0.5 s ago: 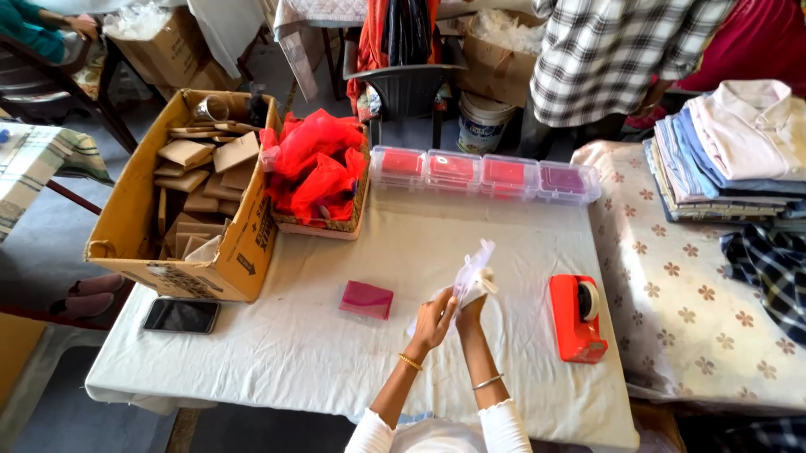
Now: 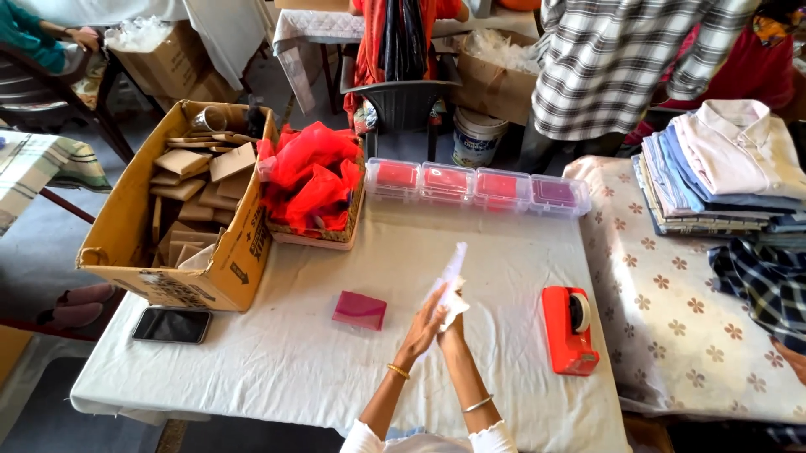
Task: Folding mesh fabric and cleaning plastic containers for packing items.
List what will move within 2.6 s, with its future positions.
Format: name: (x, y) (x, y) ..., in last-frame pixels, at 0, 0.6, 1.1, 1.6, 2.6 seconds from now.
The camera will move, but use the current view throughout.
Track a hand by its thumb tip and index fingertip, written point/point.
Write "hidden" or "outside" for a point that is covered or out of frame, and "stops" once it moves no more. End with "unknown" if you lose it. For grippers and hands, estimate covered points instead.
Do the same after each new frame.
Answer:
clear plastic hinged container: (448, 274) (433, 262) (428, 269) (422, 275) (433, 297)
off-white cleaning cloth: (453, 303) (434, 291) (406, 292) (418, 301) (406, 294)
left hand: (441, 306)/(443, 282) (426, 300)/(437, 275) (422, 308)/(420, 293) (400, 307)/(418, 289) (379, 305)/(399, 299)
right hand: (434, 284)/(428, 275) (444, 286)/(437, 277) (407, 290)/(423, 257) (411, 286)/(432, 262) (391, 301)/(407, 262)

